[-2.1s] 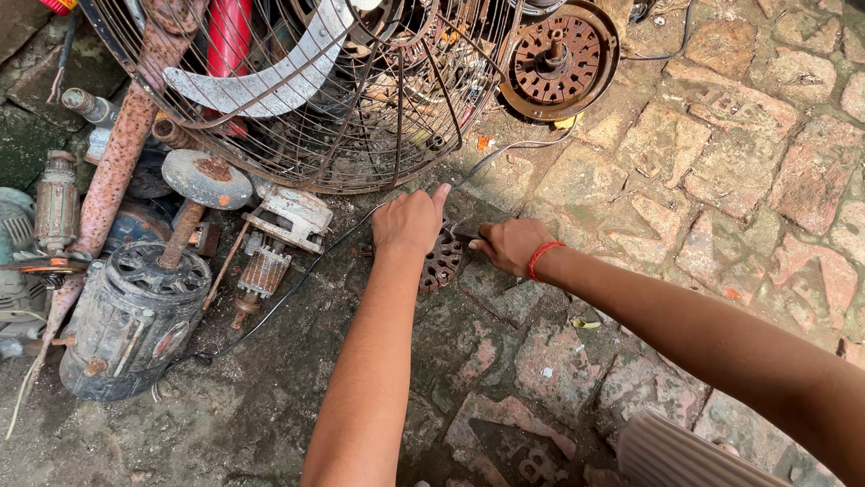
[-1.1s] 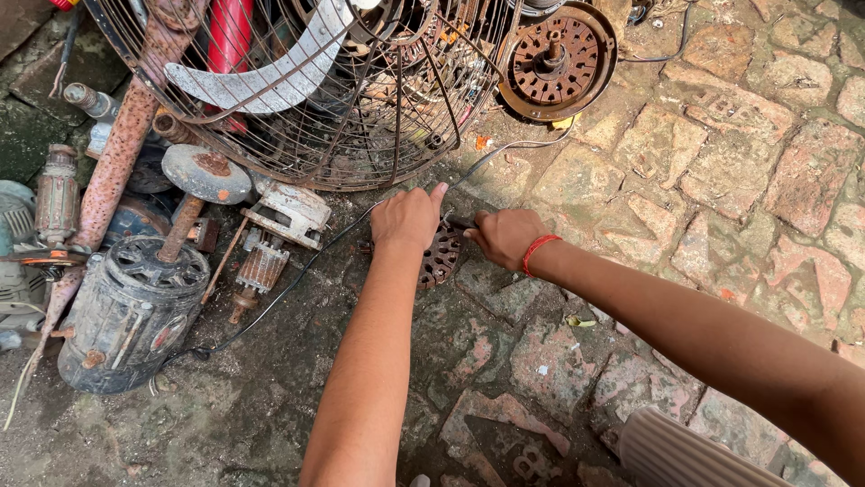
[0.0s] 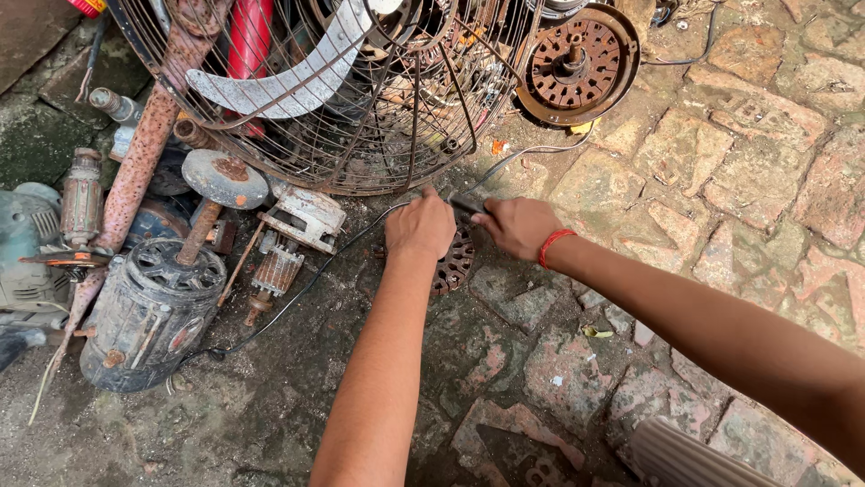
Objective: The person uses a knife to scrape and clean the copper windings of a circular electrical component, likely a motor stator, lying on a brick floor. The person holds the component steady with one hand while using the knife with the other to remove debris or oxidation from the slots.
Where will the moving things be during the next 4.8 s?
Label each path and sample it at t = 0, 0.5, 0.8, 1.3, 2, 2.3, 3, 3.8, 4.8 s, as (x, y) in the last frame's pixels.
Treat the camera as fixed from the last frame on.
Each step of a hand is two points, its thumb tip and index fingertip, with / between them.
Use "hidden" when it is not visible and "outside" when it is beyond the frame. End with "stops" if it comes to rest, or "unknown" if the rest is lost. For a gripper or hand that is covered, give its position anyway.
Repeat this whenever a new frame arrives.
dark metal knife: (468, 206) (477, 197) (475, 185) (475, 237) (480, 238) (473, 216) (468, 206) (474, 236) (464, 222)
left hand: (440, 203)/(423, 192) (467, 189)/(427, 186) (470, 187)/(424, 180) (468, 191)/(424, 182) (471, 190)/(427, 181) (445, 194)/(417, 188) (433, 212)/(412, 202) (430, 217)/(412, 203) (434, 207)/(414, 206)
right hand: (475, 218)/(498, 223) (482, 214)/(500, 216) (480, 204)/(500, 208) (478, 244)/(501, 243) (485, 246)/(504, 243) (482, 227)/(504, 231) (483, 223)/(501, 226) (483, 245)/(501, 242) (477, 234)/(495, 234)

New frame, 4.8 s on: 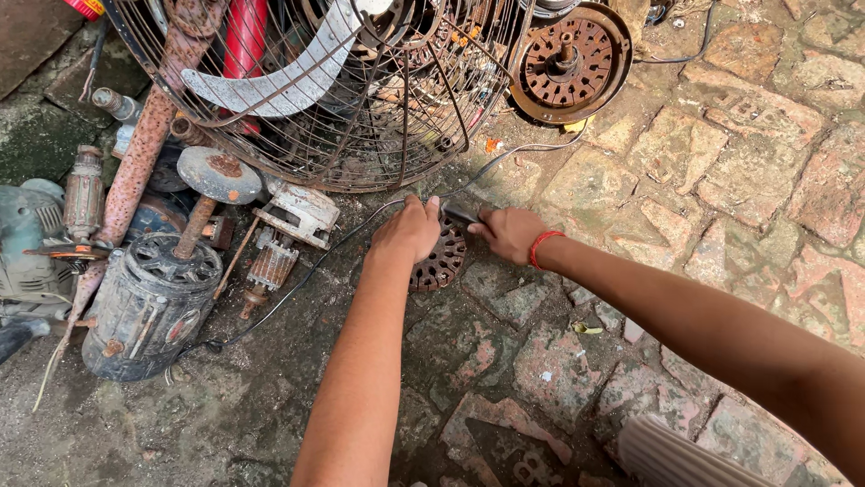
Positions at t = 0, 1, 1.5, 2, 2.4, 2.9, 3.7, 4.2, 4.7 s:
dark metal knife: (461, 216) (462, 229) (456, 200) (462, 235) (459, 235) (463, 231) (452, 223) (460, 231) (451, 205)
right hand: (473, 228)/(491, 228) (468, 236)/(499, 239) (464, 217)/(482, 220) (467, 239)/(488, 253) (470, 236)/(482, 259) (466, 240)/(484, 241) (461, 228)/(478, 228) (463, 241)/(475, 228) (457, 211)/(478, 210)

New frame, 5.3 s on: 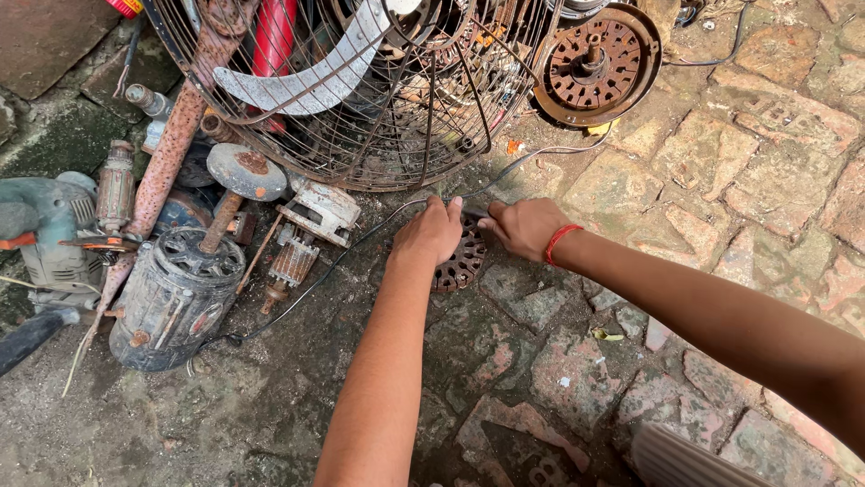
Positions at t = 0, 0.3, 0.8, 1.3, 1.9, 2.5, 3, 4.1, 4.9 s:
dark metal knife: (476, 214) (475, 216) (479, 234) (472, 202) (476, 216) (482, 221) (483, 214) (518, 226) hidden
right hand: (483, 222)/(503, 219) (484, 224)/(505, 220) (477, 242)/(499, 236) (479, 214)/(502, 216) (484, 225)/(501, 221) (487, 228)/(509, 223) (491, 225)/(509, 219) (524, 232)/(531, 219) (483, 235)/(484, 232)

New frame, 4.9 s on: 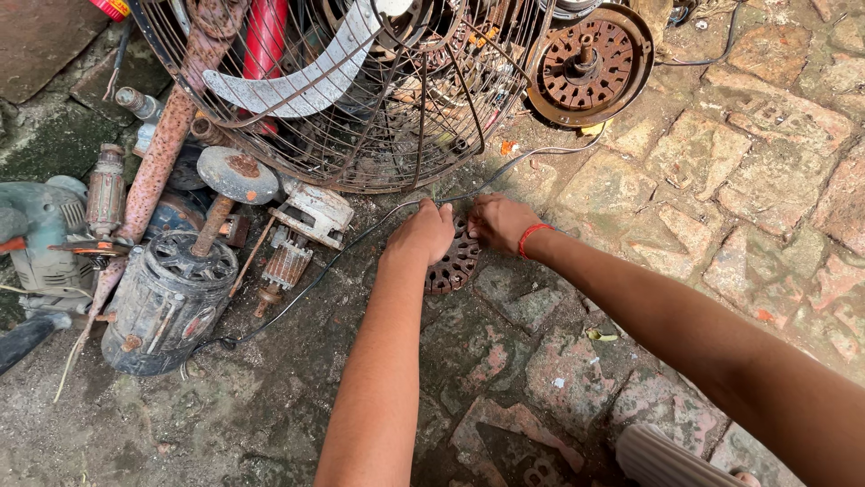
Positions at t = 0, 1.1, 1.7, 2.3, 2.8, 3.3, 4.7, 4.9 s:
right hand: (478, 233)/(479, 230) (481, 243)/(467, 247) (493, 225)/(490, 220) (486, 255)/(472, 254) (485, 237)/(485, 231) (480, 255)/(481, 256) (483, 244)/(484, 245) (488, 255)/(475, 249)

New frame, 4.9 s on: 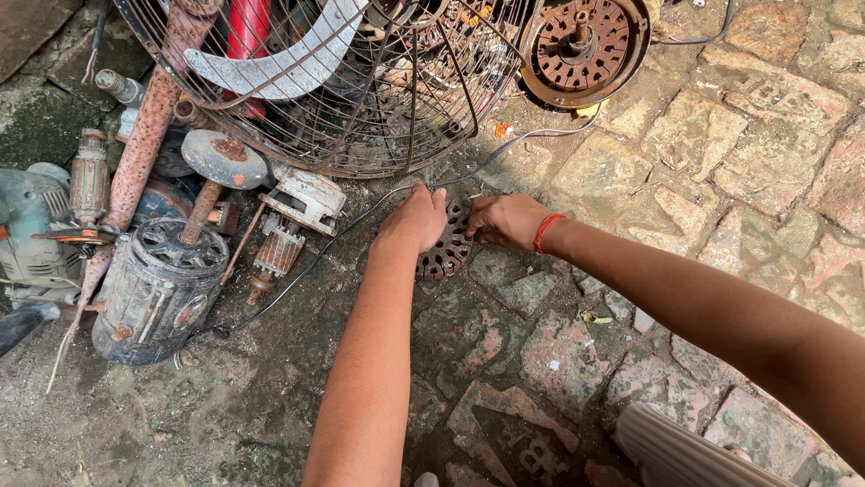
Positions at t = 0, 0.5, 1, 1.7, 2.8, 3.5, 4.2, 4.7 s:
right hand: (484, 241)/(471, 235) (486, 238)/(466, 240) (476, 227)/(466, 228) (479, 237)/(461, 239) (470, 224)/(466, 220) (481, 240)/(472, 235) (476, 223)/(477, 207) (478, 238)/(468, 232)

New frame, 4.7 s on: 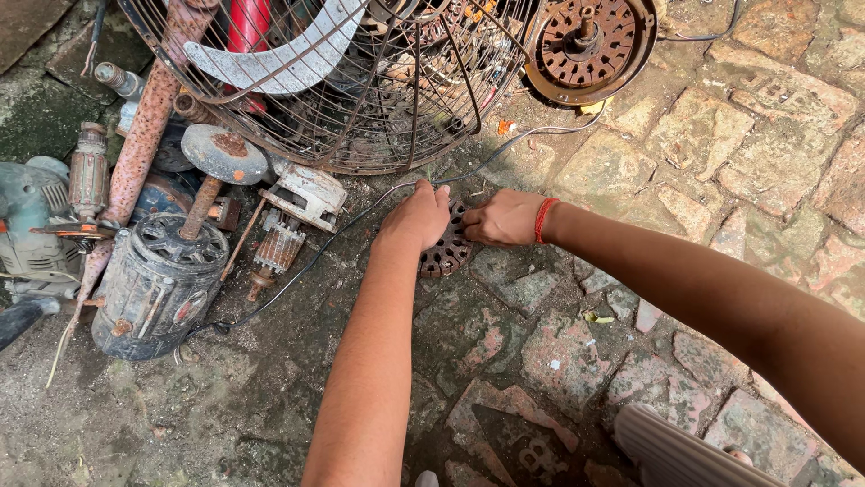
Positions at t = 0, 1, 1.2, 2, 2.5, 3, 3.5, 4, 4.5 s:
rusty slotted motor stator with shaft: (442, 242) (439, 244) (439, 244) (437, 239) (452, 234) (412, 232) (398, 238) (394, 240) (397, 245)
left hand: (440, 188)/(420, 183) (436, 189)/(417, 182) (438, 189)/(418, 184) (424, 193)/(406, 188) (399, 192)/(414, 208) (411, 254)/(395, 225) (397, 259)/(380, 232) stops
right hand: (481, 239)/(470, 233) (481, 243)/(469, 230) (477, 233)/(471, 229) (480, 213)/(484, 213) (489, 176)/(488, 205) (418, 204)/(430, 196) (410, 213)/(409, 212) (381, 228)/(385, 234) (364, 220)/(375, 225)

